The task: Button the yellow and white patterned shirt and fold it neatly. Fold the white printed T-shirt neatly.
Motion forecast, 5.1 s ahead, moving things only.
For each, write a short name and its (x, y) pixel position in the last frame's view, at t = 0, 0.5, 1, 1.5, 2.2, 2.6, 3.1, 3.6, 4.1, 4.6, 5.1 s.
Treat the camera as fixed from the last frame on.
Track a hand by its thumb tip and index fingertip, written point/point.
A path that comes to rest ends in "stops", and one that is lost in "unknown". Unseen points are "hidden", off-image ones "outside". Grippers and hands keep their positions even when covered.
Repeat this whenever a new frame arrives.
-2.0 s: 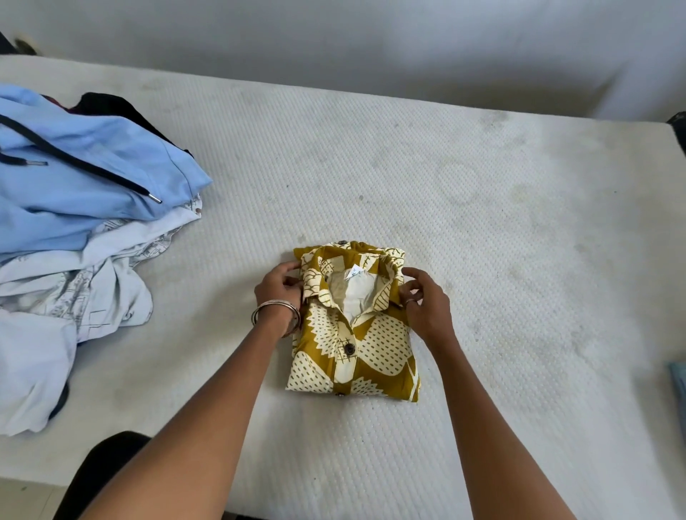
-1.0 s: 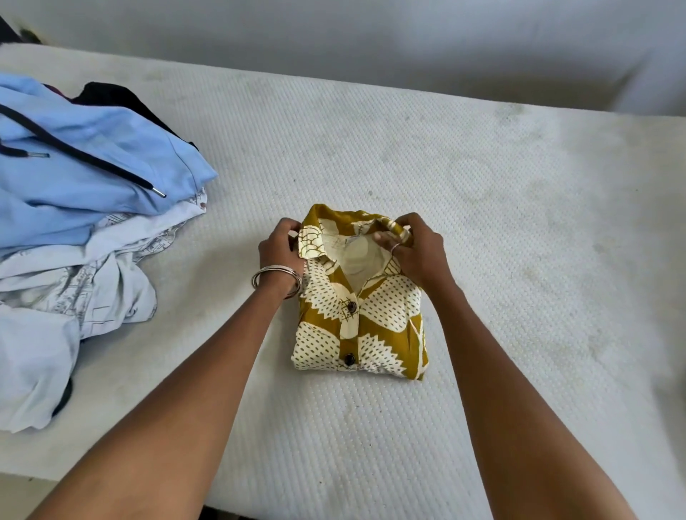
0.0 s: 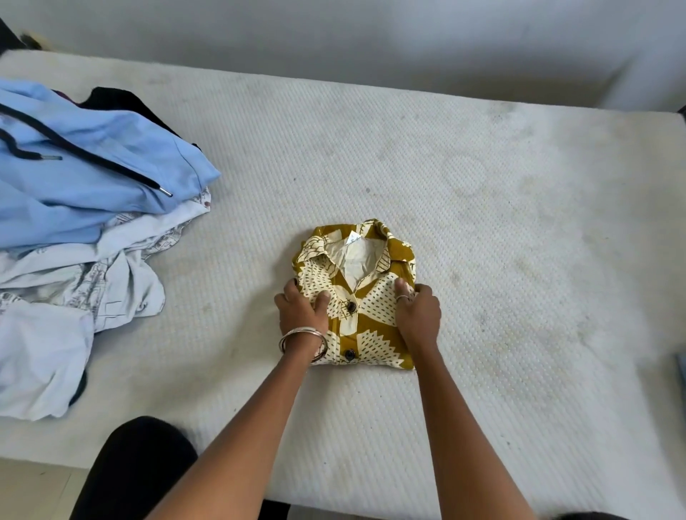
yellow and white patterned shirt: (355, 295) (372, 349) outside outside outside outside stops
white printed T-shirt: (81, 295) (81, 295) (81, 295) (81, 295) (81, 295) (81, 295) (81, 295) (81, 295) (81, 295) (94, 295) outside
left hand: (326, 292)/(295, 284) (357, 340)/(337, 317) outside/(640, 373) outside outside (595, 437)/(603, 416) (80, 325)/(99, 309) outside outside (11, 281)/outside outside
right hand: (400, 280)/(414, 288) (408, 330)/(409, 322) outside outside outside outside (228, 301)/(232, 295) (96, 259)/(86, 249) (163, 252)/(153, 256) (111, 276)/(107, 281) outside/(15, 221)

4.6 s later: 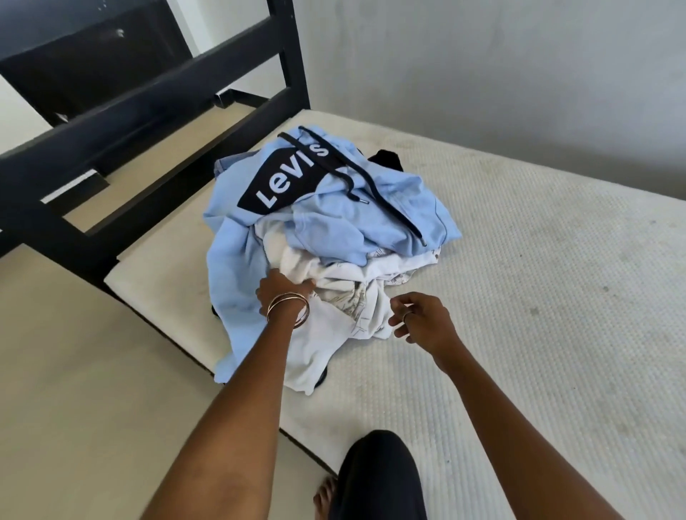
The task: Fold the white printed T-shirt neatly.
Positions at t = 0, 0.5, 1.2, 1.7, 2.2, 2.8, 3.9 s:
white printed T-shirt: (327, 302) (363, 240) outside outside outside outside outside
left hand: (309, 280)/(277, 278) (320, 121)/(326, 132) outside unknown
right hand: (397, 305)/(392, 308) (357, 304)/(384, 253) unknown

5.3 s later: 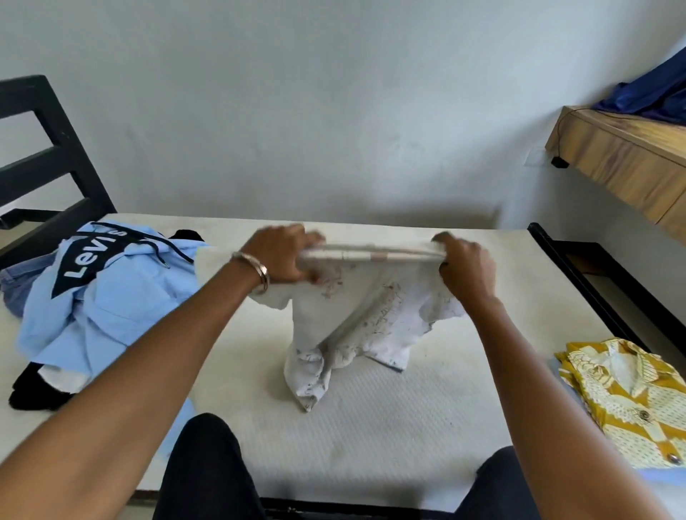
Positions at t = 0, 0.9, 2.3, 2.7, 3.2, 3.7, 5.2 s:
white printed T-shirt: (359, 306) (362, 206) (340, 353) (339, 358) (342, 358) (347, 344) (345, 355)
left hand: (318, 286)/(314, 258) (296, 147)/(294, 151) (272, 435)/(275, 420) (285, 462)/(282, 419) (264, 452)/(269, 435) (268, 336)/(270, 329) (239, 388)/(229, 383)
right hand: (452, 273)/(433, 261) (432, 164)/(430, 149) (480, 432)/(480, 436) (461, 440)/(468, 424) (489, 454)/(476, 445) (454, 379)/(462, 377) (388, 391)/(383, 380)

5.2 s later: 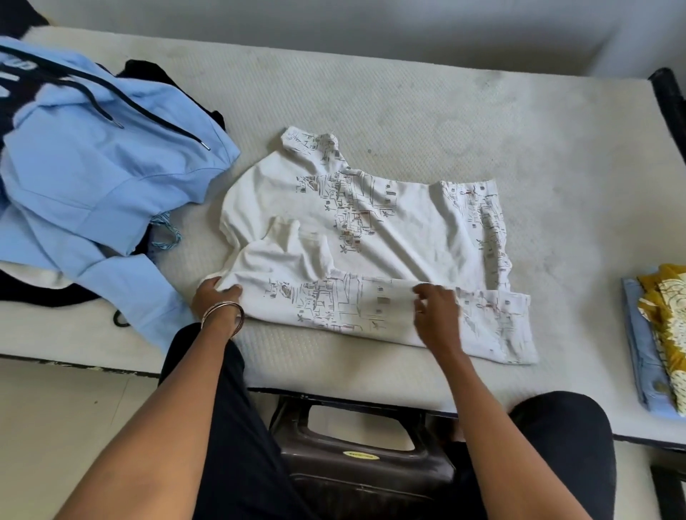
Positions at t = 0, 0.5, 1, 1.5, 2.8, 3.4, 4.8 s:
white printed T-shirt: (364, 257) (367, 250) (357, 254) (354, 245) (357, 254) stops
left hand: (238, 290)/(226, 282) (243, 276)/(235, 265) (223, 282)/(214, 261) (210, 283)/(207, 264) (192, 289)/(212, 287) (274, 309)/(302, 287) (339, 317)/(361, 307)
right hand: (414, 304)/(409, 290) (297, 264)/(306, 231) (327, 247)/(336, 221) (295, 236)/(291, 222) (328, 282)/(352, 264) (324, 289)/(322, 263) (453, 312)/(451, 289)

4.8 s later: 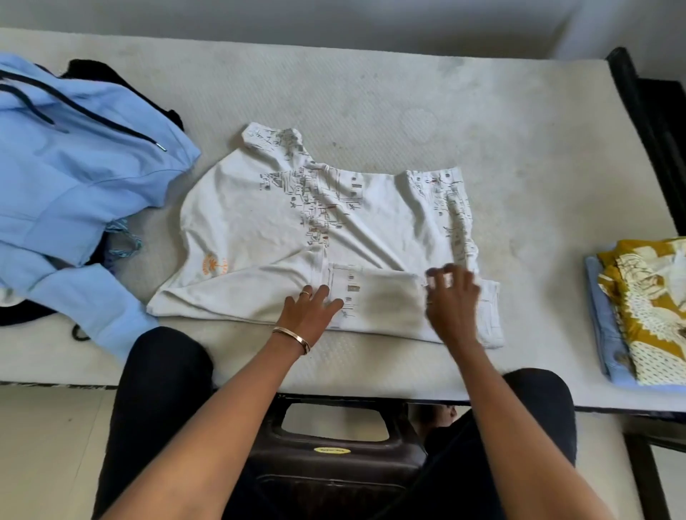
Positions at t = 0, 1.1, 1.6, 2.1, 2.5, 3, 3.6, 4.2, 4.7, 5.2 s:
white printed T-shirt: (330, 247) (335, 246) (337, 239) (341, 248) (343, 251) (346, 250) (328, 277) (343, 277) (330, 281) (335, 271)
left hand: (313, 315)/(335, 304) (342, 318)/(377, 261) (370, 260)/(377, 216) (329, 185)/(340, 158) (319, 187)/(327, 160) (301, 168)/(301, 160) (274, 284)/(293, 261) (233, 269)/(214, 275) (185, 253)/(187, 228) (186, 203)/(197, 206)
right hand: (427, 304)/(424, 281) (495, 259)/(505, 258) (463, 233)/(471, 235) (443, 202)/(442, 168) (468, 175)/(474, 171) (487, 195)/(478, 190) (491, 314)/(482, 287) (276, 289)/(272, 255) (257, 266)/(260, 266) (261, 264)/(248, 259)

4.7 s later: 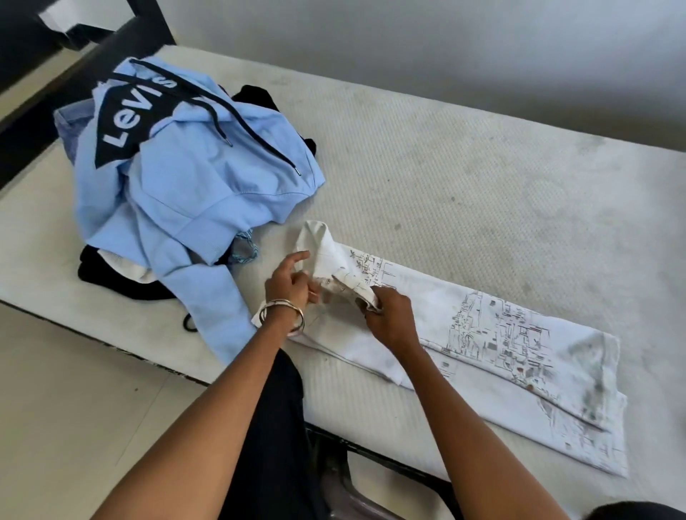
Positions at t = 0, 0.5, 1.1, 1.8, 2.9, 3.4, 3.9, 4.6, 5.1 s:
white printed T-shirt: (439, 343) (443, 333) (433, 335) (440, 340) (436, 338) (438, 336) (427, 332) (402, 321) (396, 321)
left hand: (304, 277)/(310, 254) (307, 227)/(313, 230) (307, 261)/(323, 260) (326, 235)/(329, 231) (396, 336)/(391, 292) (432, 357)/(431, 310) (464, 397)/(498, 362) (437, 328)/(431, 333) (468, 345)/(455, 331)
right hand: (364, 305)/(368, 307) (373, 307)/(363, 300) (340, 315)/(341, 308) (417, 292)/(416, 294) (449, 323)/(467, 296) (508, 366)/(517, 338) (580, 389)/(613, 409) (440, 359)/(460, 326) (521, 363)/(530, 361)

